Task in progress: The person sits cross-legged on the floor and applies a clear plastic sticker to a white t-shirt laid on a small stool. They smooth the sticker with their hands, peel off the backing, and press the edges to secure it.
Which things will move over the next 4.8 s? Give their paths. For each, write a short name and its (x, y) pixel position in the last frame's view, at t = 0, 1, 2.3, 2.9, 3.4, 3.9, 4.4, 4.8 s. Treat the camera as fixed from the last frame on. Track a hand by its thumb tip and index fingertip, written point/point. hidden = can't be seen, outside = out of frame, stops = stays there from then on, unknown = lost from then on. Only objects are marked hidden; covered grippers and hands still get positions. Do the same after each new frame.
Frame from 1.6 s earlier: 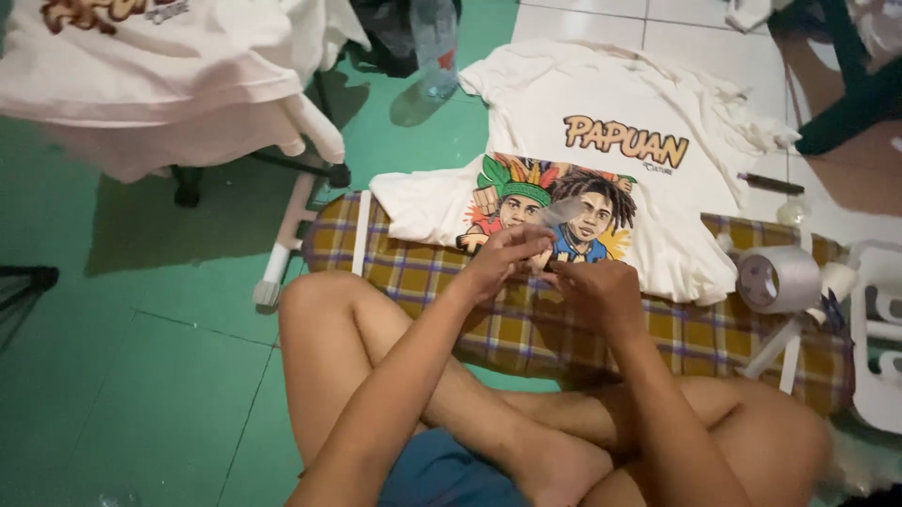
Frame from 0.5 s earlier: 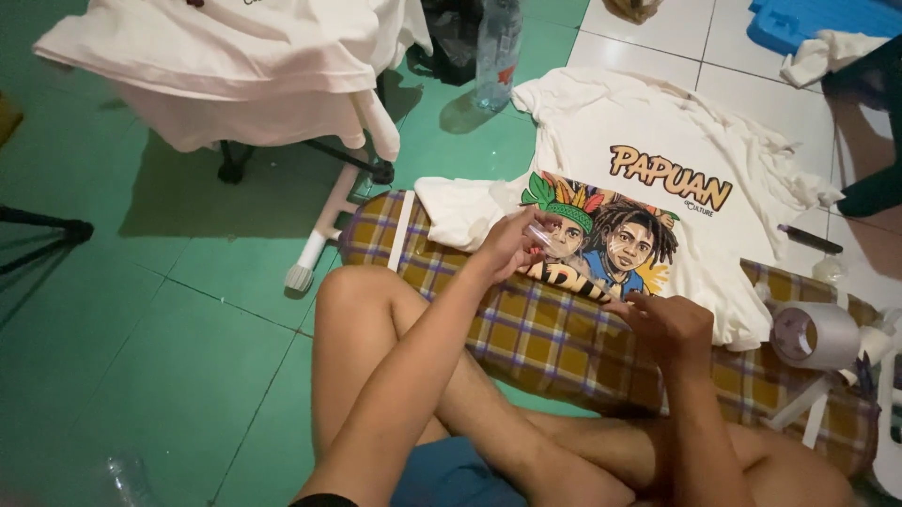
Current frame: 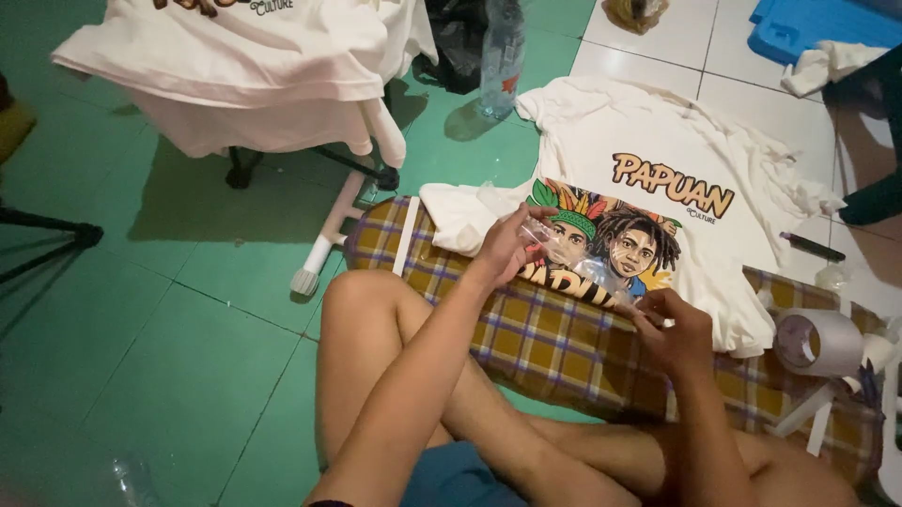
strip of clear tape: (584, 268) (608, 268) (588, 276) (586, 276) (585, 276) (586, 276) (589, 280) (585, 290)
left hand: (523, 201)/(552, 209) (542, 233)/(540, 229) (520, 244)/(512, 236) (519, 251)/(509, 243) (523, 250)/(477, 209) (518, 248)/(454, 194) (573, 317)/(590, 286) (562, 318)/(577, 285)
right hand: (627, 309)/(640, 305) (685, 294)/(702, 298) (662, 303)/(683, 297) (662, 308)/(676, 299) (658, 305)/(673, 299) (664, 308)/(684, 306) (579, 308)/(590, 270) (567, 316)/(577, 277)

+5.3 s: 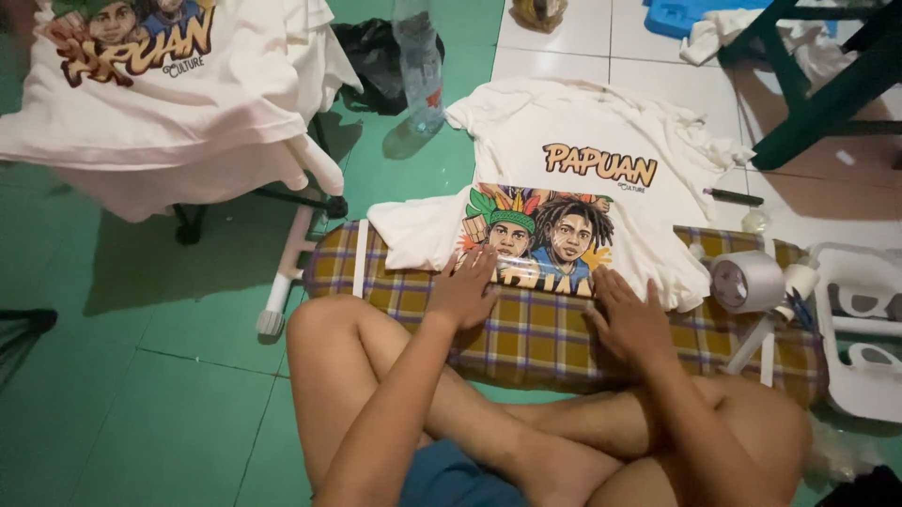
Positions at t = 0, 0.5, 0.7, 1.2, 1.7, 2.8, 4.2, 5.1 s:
left hand: (497, 292)/(494, 256) (490, 286)/(472, 252) (503, 284)/(485, 245) (519, 304)/(514, 259) (516, 302)/(513, 259) (515, 298)/(514, 259) (512, 289)/(518, 274) (541, 326)/(541, 290)
right hand: (581, 309)/(593, 272) (578, 304)/(593, 271) (578, 305)/(593, 272) (577, 313)/(593, 273) (579, 314)/(594, 273) (581, 315)/(596, 274) (572, 305)/(564, 272) (538, 321)/(539, 277)

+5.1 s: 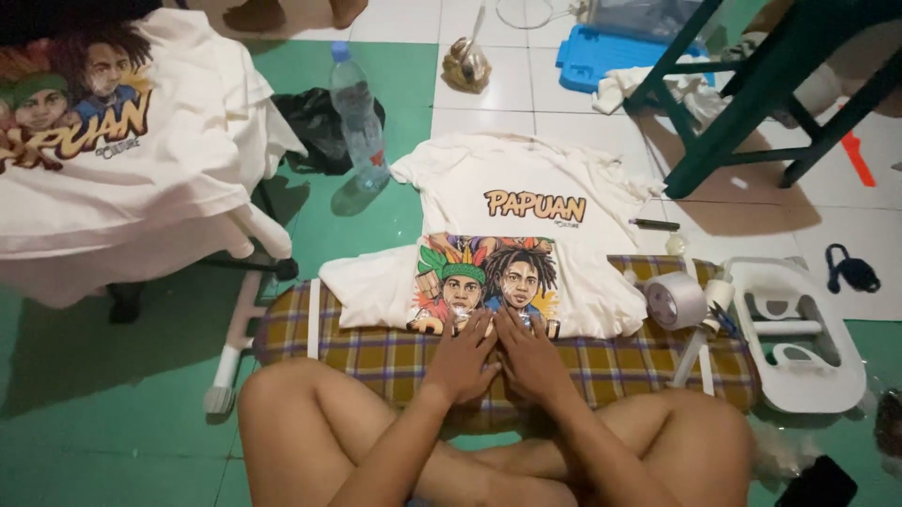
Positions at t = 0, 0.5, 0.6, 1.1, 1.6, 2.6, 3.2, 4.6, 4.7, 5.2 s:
left hand: (501, 367)/(497, 330) (474, 339)/(444, 300) (472, 335)/(439, 298) (479, 334)/(438, 295) (428, 308)/(411, 296) (501, 374)/(498, 316) (500, 369)/(476, 313) (483, 364)/(444, 311) (483, 363)/(445, 310) (454, 329)/(443, 310)
right hand: (499, 361)/(494, 317) (514, 343)/(540, 308) (513, 344)/(541, 309) (507, 347)/(539, 309) (521, 337)/(545, 300) (507, 362)/(502, 317) (505, 350)/(518, 314) (535, 339)/(560, 308) (532, 348)/(559, 316) (535, 343)/(559, 321)

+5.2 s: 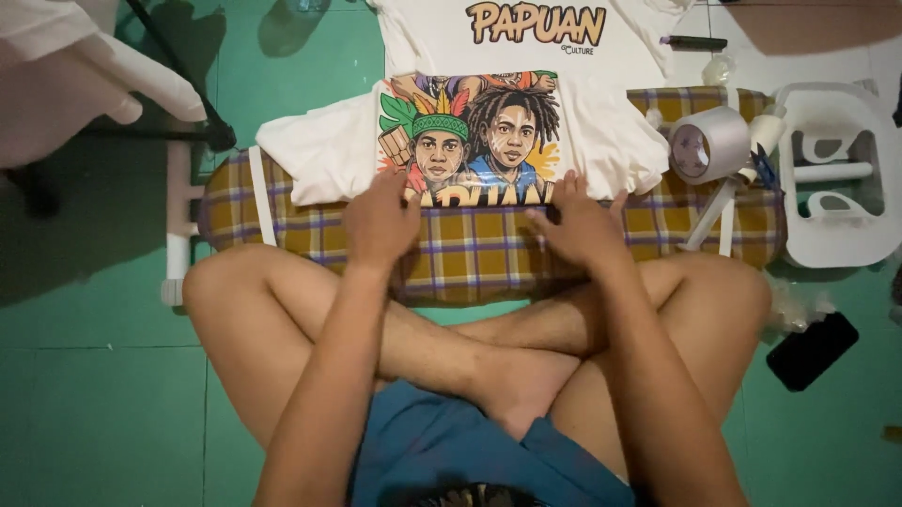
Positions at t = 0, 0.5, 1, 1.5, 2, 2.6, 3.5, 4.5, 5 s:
left hand: (427, 203)/(414, 179) (549, 235)/(547, 183) (544, 227)/(545, 188) (419, 155)/(442, 137) (371, 147)/(396, 141) (351, 137)/(417, 103) (342, 139)/(402, 100) (344, 125)/(371, 135) (444, 245)/(402, 183)
right hand: (526, 214)/(556, 184) (576, 188)/(571, 171) (582, 184)/(580, 166) (499, 196)/(493, 175) (549, 162)/(530, 160) (550, 134)/(479, 110) (571, 142)/(515, 111) (559, 145)/(558, 136) (481, 226)/(514, 169)

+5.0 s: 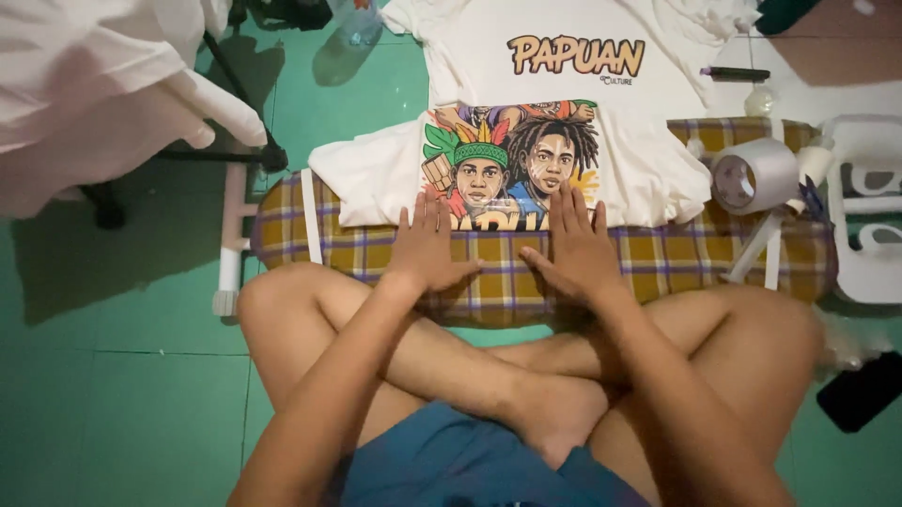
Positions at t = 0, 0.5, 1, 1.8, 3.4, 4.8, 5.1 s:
strip of clear tape: (505, 207) (521, 207) (512, 204) (504, 203) (100, 141) (485, 233) (493, 195)
left hand: (483, 264)/(444, 203) (518, 237)/(499, 221) (625, 218)/(592, 218) (570, 207)/(560, 216) (90, 101)/(104, 100) (366, 194)/(368, 204) (393, 180)/(409, 175)
right hand: (520, 247)/(554, 193) (607, 227)/(617, 197) (624, 224)/(614, 200) (599, 223)/(600, 196) (539, 238)/(568, 184) (555, 260)/(556, 263) (582, 216)/(589, 209)

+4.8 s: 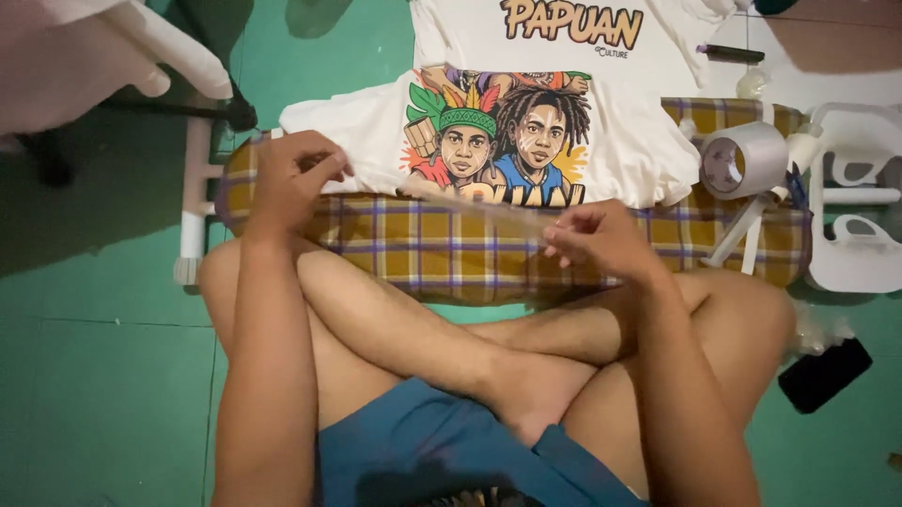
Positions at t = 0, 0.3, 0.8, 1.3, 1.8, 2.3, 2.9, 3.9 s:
strip of clear tape: (472, 206) (482, 166) (488, 185) (486, 250) (488, 243) (492, 238) (491, 231) (503, 242)
left hand: (346, 156)/(349, 167) (377, 142)/(394, 137) (389, 167)/(403, 172) (401, 252)/(397, 256) (401, 242)/(401, 243) (406, 241)/(401, 237) (400, 226)/(393, 220) (425, 230)/(433, 229)
right hand: (544, 237)/(544, 240) (572, 193)/(580, 185) (581, 197)/(591, 186) (567, 260)/(572, 239) (569, 250)/(582, 256) (578, 244)/(598, 252) (584, 235)/(601, 247) (570, 242)/(599, 239)

